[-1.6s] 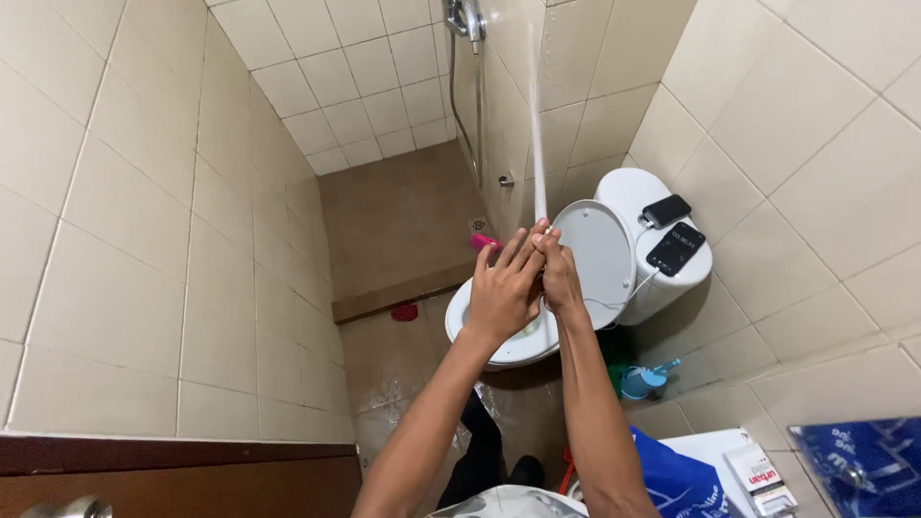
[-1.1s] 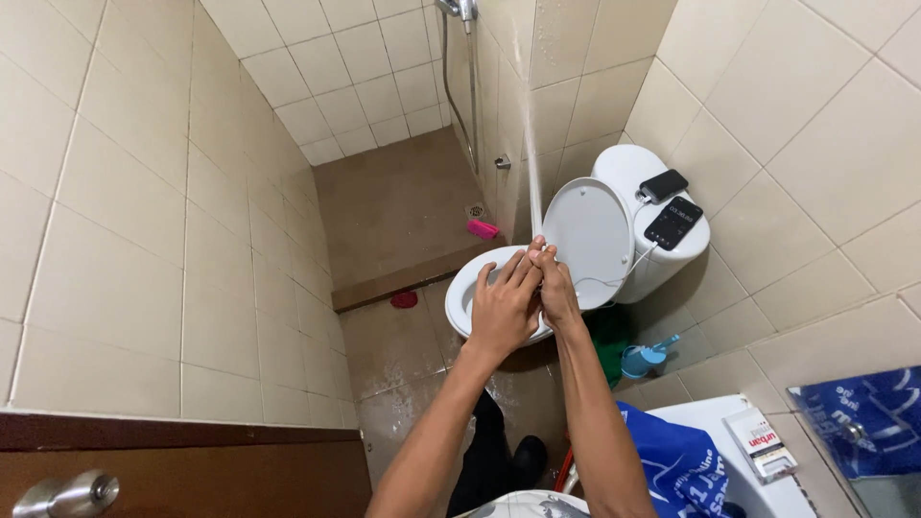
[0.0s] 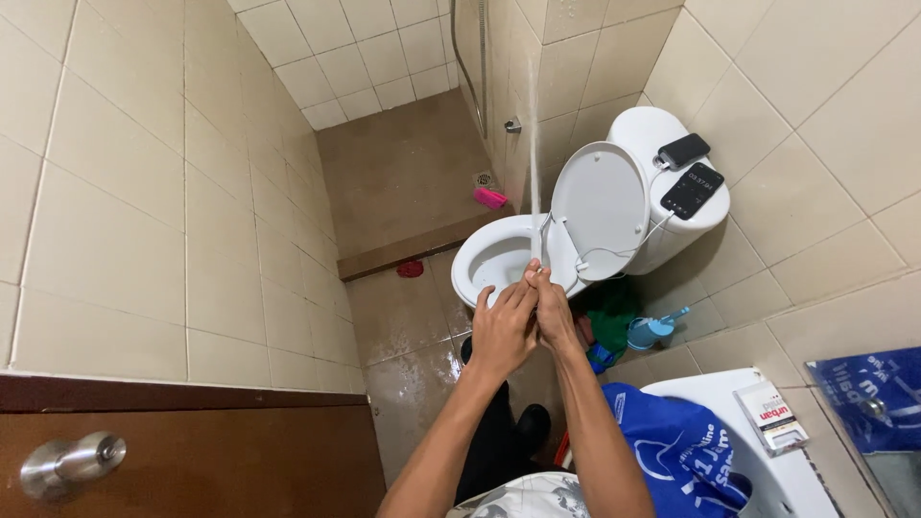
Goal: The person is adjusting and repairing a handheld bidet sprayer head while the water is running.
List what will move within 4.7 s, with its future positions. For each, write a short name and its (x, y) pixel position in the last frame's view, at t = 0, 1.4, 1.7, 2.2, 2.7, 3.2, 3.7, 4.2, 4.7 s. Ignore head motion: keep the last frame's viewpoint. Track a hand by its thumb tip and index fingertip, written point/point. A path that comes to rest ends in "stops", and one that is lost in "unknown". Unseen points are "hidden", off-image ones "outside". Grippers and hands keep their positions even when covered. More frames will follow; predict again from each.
chrome handheld bidet sprayer: (540, 276) (534, 167) (528, 91) outside outside outside outside outside outside
left hand: (536, 320)/(537, 282) (530, 206)/(532, 171) (527, 129)/(527, 94) (493, 34)/outside (483, 10)/outside outside outside outside (427, 17)/outside
right hand: (533, 273)/(517, 289) (527, 173)/(513, 191) (523, 98)/(508, 123) (493, 3)/(481, 23) outside/(472, 6) outside outside outside (402, 10)/(416, 32)

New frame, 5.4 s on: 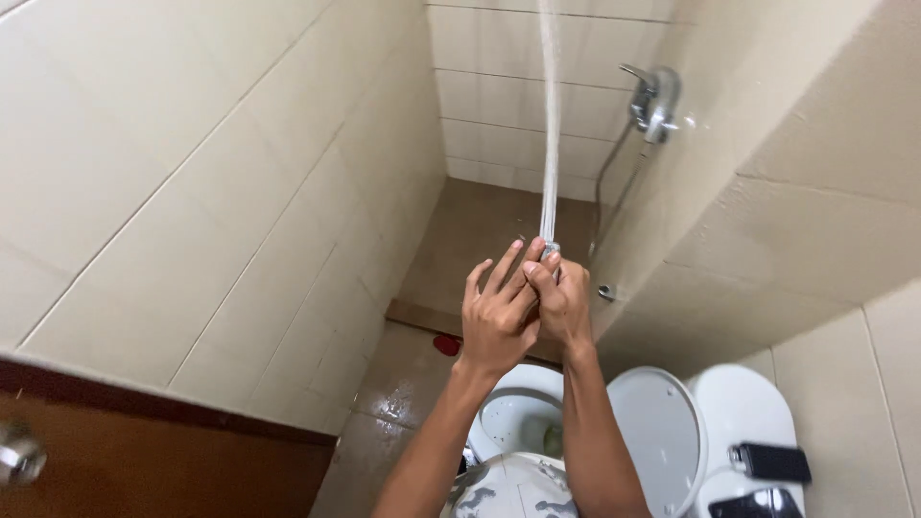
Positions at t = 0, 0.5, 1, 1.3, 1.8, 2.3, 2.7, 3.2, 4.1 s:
chrome handheld bidet sprayer: (550, 253) (609, 244) (627, 287) (610, 329) (567, 440) outside outside (526, 513) (630, 283)
left hand: (539, 302)/(556, 257) (580, 283)/(619, 247) (583, 319)/(635, 294) (566, 364)/(619, 341) (525, 484)/(573, 466) outside outside outside (595, 323)/(642, 286)
right hand: (533, 264)/(533, 283) (595, 249)/(582, 267) (618, 292)/(599, 296) (602, 332)/(579, 329) (562, 436)/(538, 417) outside outside (528, 506)/(503, 480) (628, 281)/(603, 274)

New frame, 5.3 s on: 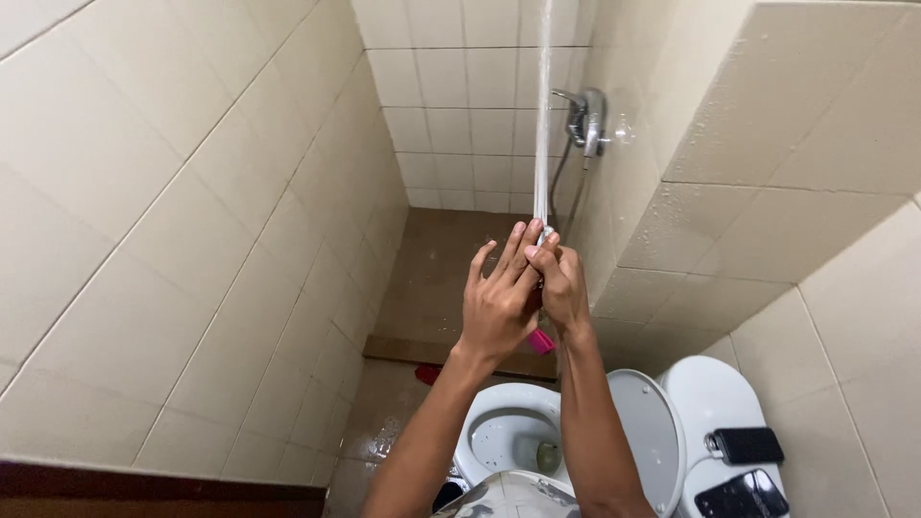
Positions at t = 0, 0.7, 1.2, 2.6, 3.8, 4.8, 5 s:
chrome handheld bidet sprayer: (547, 237) (443, 284) (371, 346) (295, 401) (410, 276) (542, 369) (550, 415)
left hand: (536, 281)/(555, 240) (445, 333)/(446, 284) (385, 389)/(369, 343) (306, 449)/(287, 408) (398, 313)/(400, 299) (513, 411)/(540, 379) (516, 458)/(548, 435)
right hand: (535, 249)/(526, 267) (435, 300)/(443, 314) (360, 365)/(378, 375) (283, 415)/(312, 422) (396, 288)/(410, 302) (523, 377)/(513, 388) (534, 419)/(521, 433)

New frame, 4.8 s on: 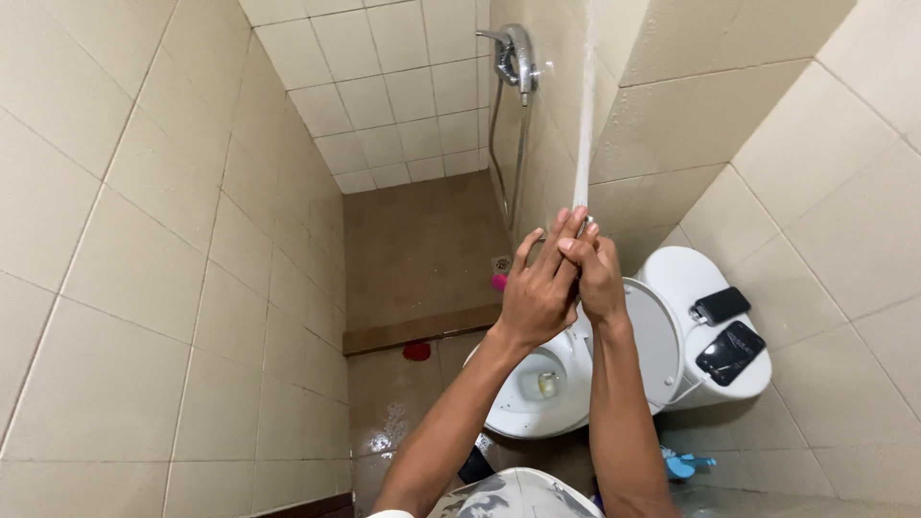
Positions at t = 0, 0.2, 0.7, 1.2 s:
chrome handheld bidet sprayer: (586, 226) (605, 258) (618, 374) (612, 491)
left hand: (570, 271)/(593, 227) (586, 303)/(616, 262) (597, 427)/(635, 388) outside/(626, 517)
right hand: (570, 241)/(560, 257) (589, 270)/(579, 290) (605, 372)/(582, 384) (597, 484)/(567, 484)

